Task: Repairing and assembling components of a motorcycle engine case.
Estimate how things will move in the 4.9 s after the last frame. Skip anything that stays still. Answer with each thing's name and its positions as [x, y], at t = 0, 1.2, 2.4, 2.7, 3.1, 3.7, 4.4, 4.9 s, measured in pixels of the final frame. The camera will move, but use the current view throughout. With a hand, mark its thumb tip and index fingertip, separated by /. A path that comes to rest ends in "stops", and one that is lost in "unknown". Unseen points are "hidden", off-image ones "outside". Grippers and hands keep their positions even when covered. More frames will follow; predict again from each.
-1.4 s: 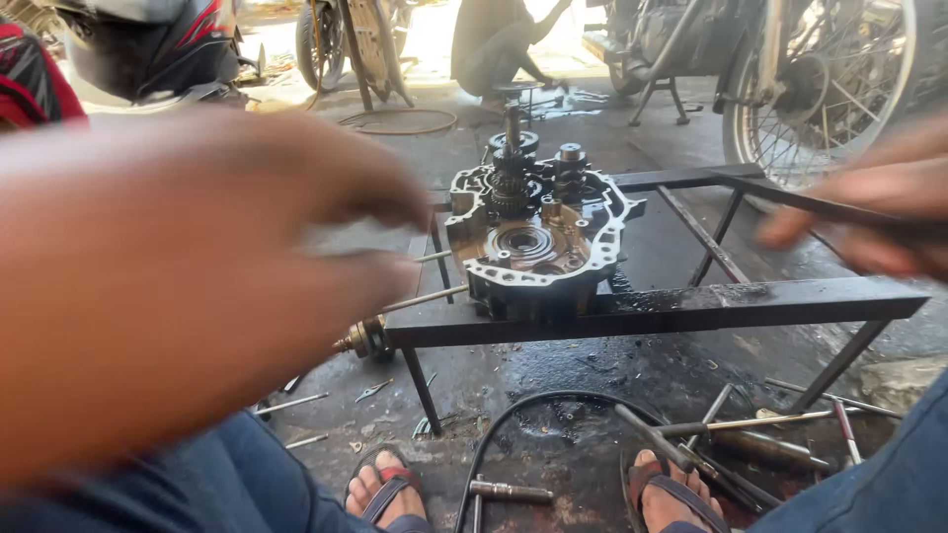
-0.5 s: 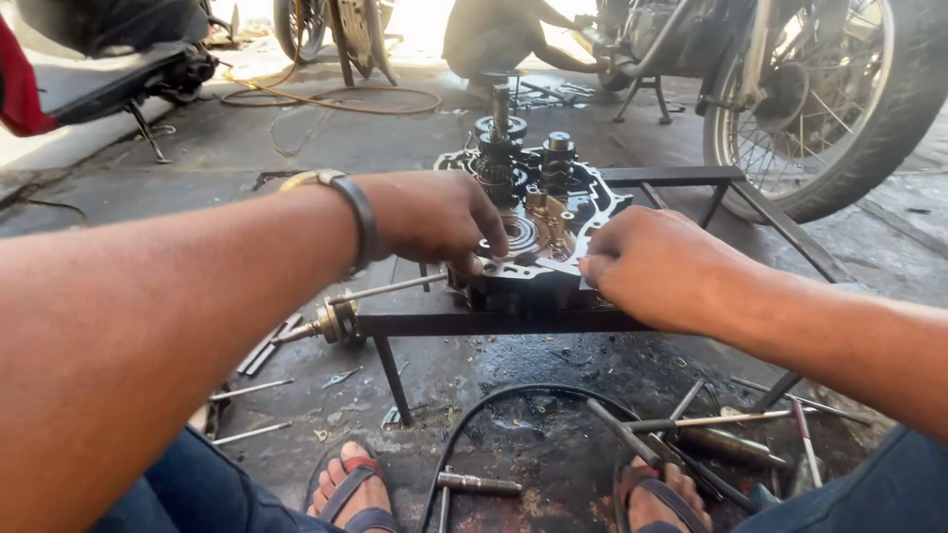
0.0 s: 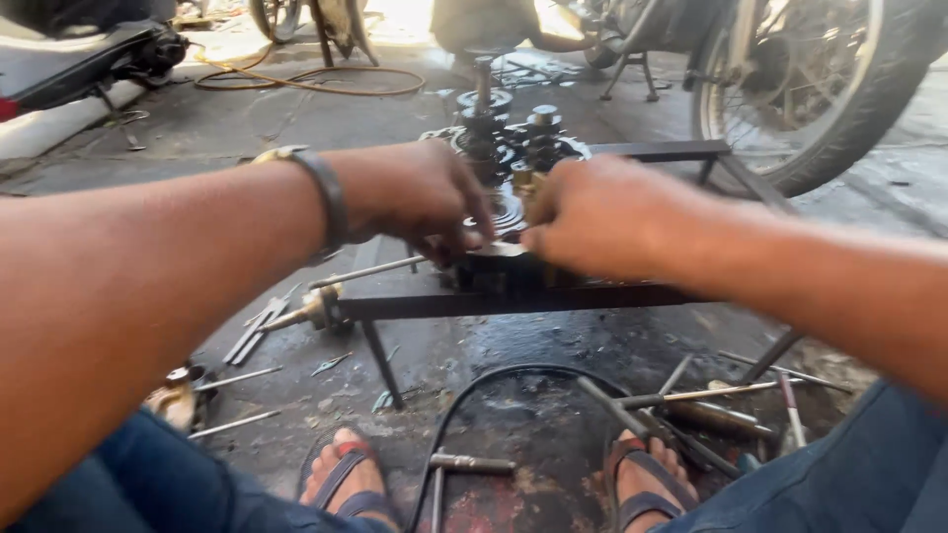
flat metal hacksaw blade: [578, 249] [573, 245] [578, 252] [570, 234] [563, 200] [564, 215] [575, 218] [608, 256]
left hand: [474, 244]/[492, 238] [474, 246]/[498, 239] [478, 248]/[496, 239] [487, 237]/[485, 233] [476, 224]/[475, 224] [487, 236]/[506, 222] [492, 256]/[488, 245] [523, 271]/[516, 263]
right hand: [542, 239]/[551, 230] [533, 232]/[533, 228] [535, 252]/[547, 271] [534, 241]/[545, 242] [534, 235]/[543, 231] [535, 239]/[554, 251] [524, 245]/[563, 267] [551, 264]/[587, 286]

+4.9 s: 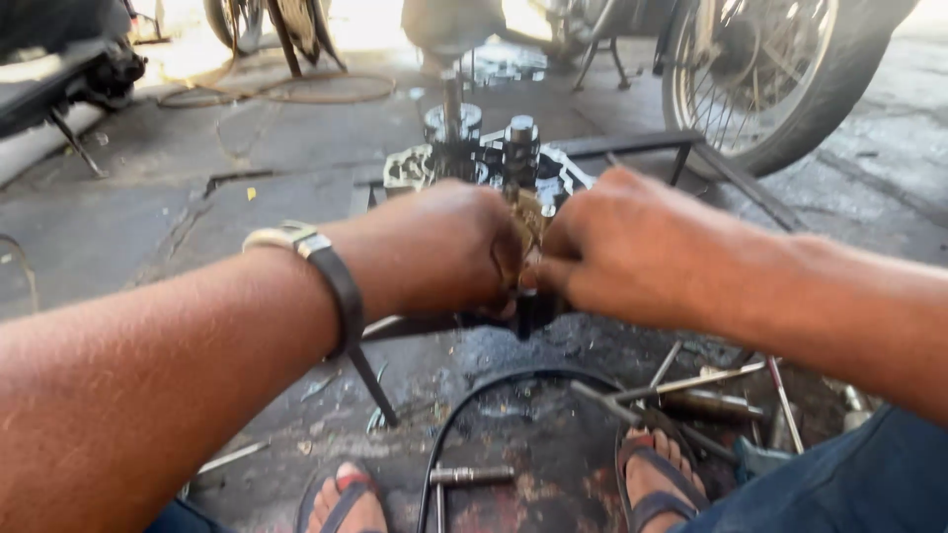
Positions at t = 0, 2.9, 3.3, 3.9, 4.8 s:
flat metal hacksaw blade: [600, 264] hidden hidden [604, 208] [587, 183]
left hand: [512, 284]/[503, 274] [489, 279]/[508, 266] [502, 290]/[518, 277] [508, 261]/[506, 253] [504, 245]/[496, 258]

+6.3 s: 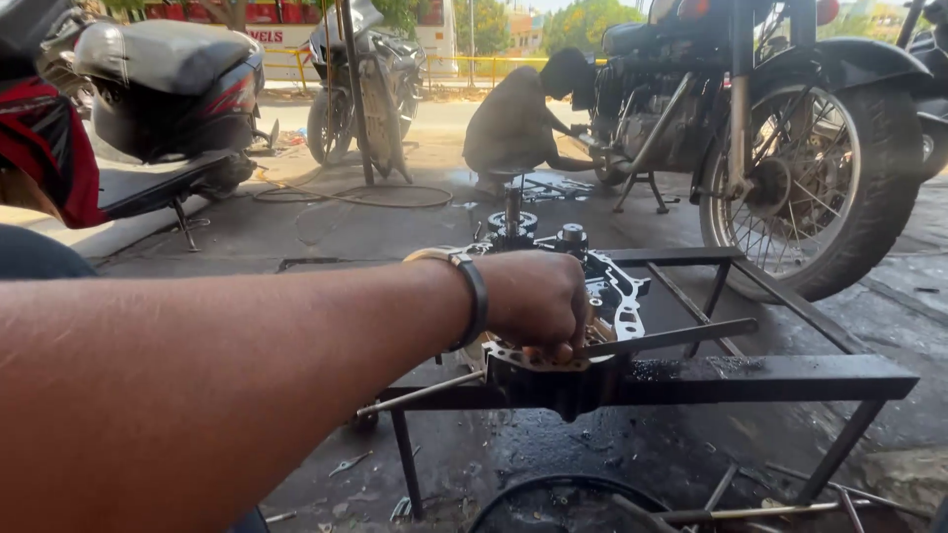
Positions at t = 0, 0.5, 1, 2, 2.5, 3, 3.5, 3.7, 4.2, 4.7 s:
flat metal hacksaw blade: [662, 339] [668, 356] [655, 392] [655, 355] [673, 388] [627, 356] [633, 360] [634, 359] [630, 360] [629, 351]
left hand: [571, 344]/[574, 352] [579, 364]/[565, 373] [562, 346]/[567, 358] [543, 367]/[562, 372] [516, 423]/[513, 378] [523, 367]/[505, 366] [514, 352]/[530, 363] [515, 344]/[525, 358] [507, 355]/[518, 357] [526, 357]/[522, 363]

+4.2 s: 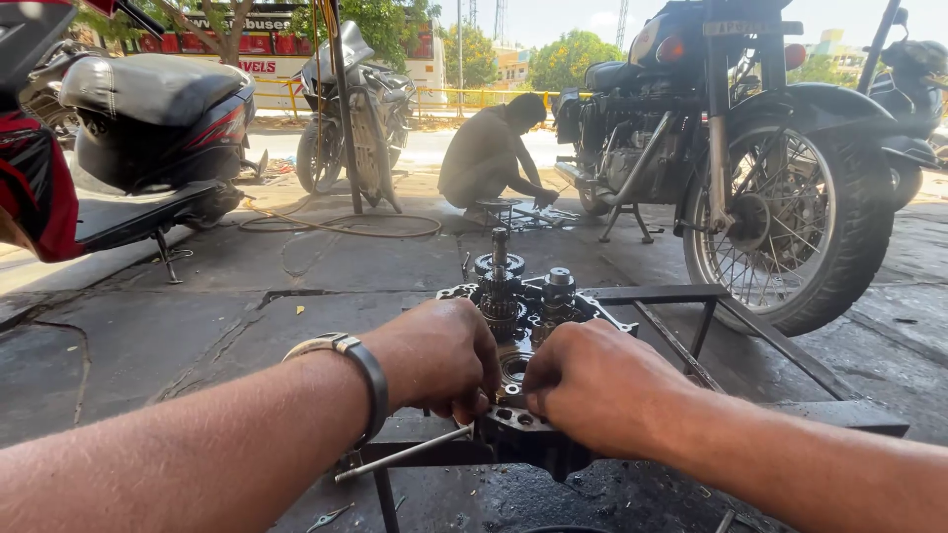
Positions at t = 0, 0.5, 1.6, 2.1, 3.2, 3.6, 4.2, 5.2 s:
flat metal hacksaw blade: [592, 403] [592, 394] [574, 385] [568, 365] [541, 336] [551, 356] [575, 354] [573, 388]
left hand: [476, 397]/[488, 398] [495, 399]/[491, 404] [461, 381]/[473, 384] [469, 394]/[483, 396] [463, 386]/[473, 392] [466, 385]/[474, 393] [454, 399]/[457, 387] [461, 386]/[475, 383]
right hand: [527, 403]/[531, 398] [515, 393]/[530, 407] [535, 389]/[526, 379] [529, 384]/[514, 372] [513, 375]/[488, 372] [513, 389]/[493, 378] [533, 384]/[515, 369] [518, 392]/[514, 397]

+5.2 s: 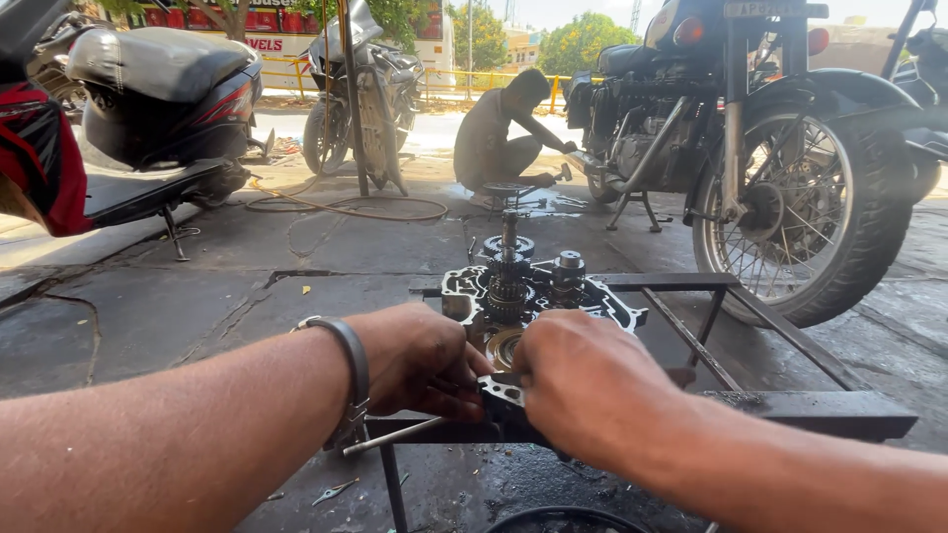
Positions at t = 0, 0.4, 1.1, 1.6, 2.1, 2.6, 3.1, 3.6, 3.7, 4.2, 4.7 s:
flat metal hacksaw blade: [592, 378] [587, 356] [563, 343] [579, 330] [568, 325] [571, 329] [562, 330] [555, 321] [549, 321] [559, 326] [555, 336]
left hand: [475, 374]/[489, 371] [474, 372]/[488, 373] [466, 367]/[466, 375] [456, 371]/[469, 372] [472, 376]/[470, 376] [476, 379]/[473, 381] [466, 381]/[466, 380] [471, 380]/[464, 375] [474, 377]/[465, 376] [475, 377]/[471, 379] [453, 378]/[457, 381]
right hand: [536, 381]/[530, 386] [533, 375]/[529, 378] [537, 368]/[521, 368] [539, 357]/[510, 358] [538, 356]/[497, 357] [544, 355]/[500, 362] [535, 356]/[499, 363] [531, 348]/[494, 363] [531, 349]/[492, 364] [536, 348]/[501, 366] [520, 374]/[491, 381]

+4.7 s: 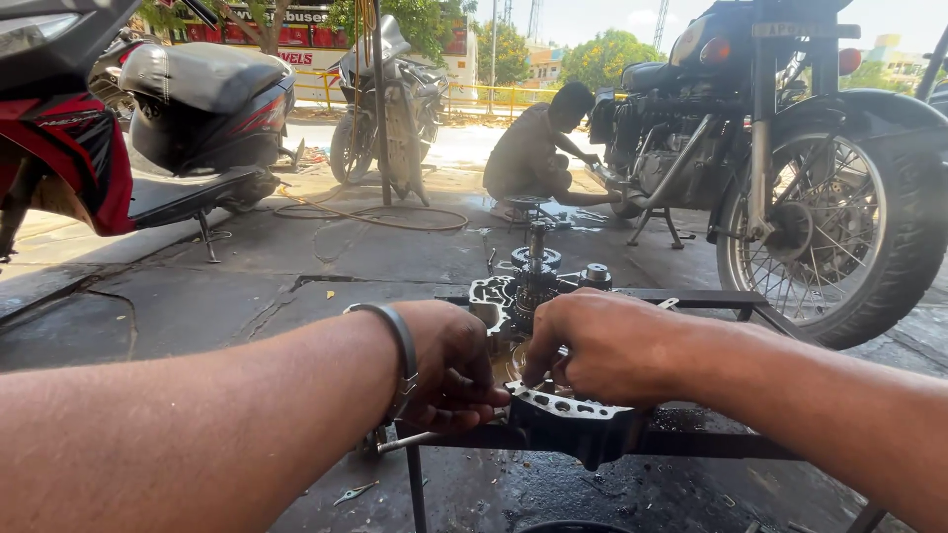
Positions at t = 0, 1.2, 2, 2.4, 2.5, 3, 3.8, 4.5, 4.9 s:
flat metal hacksaw blade: [592, 343] [592, 318] [567, 334] [584, 334] [582, 336] [583, 338] [592, 350] [607, 327] [611, 328]
left hand: [485, 381]/[488, 385] [505, 380]/[496, 390] [487, 385]/[476, 387] [499, 379]/[490, 384] [498, 377]/[494, 386] [500, 385]/[497, 396] [496, 382]/[494, 390] [529, 394]/[511, 393] [519, 361]/[509, 360]
right hand: [557, 379]/[527, 385] [547, 348]/[543, 345] [551, 363]/[530, 358] [547, 360]/[528, 361] [546, 361]/[529, 363] [551, 361]/[532, 366] [546, 378]/[543, 372] [554, 334]/[559, 333] [559, 332]/[561, 329]

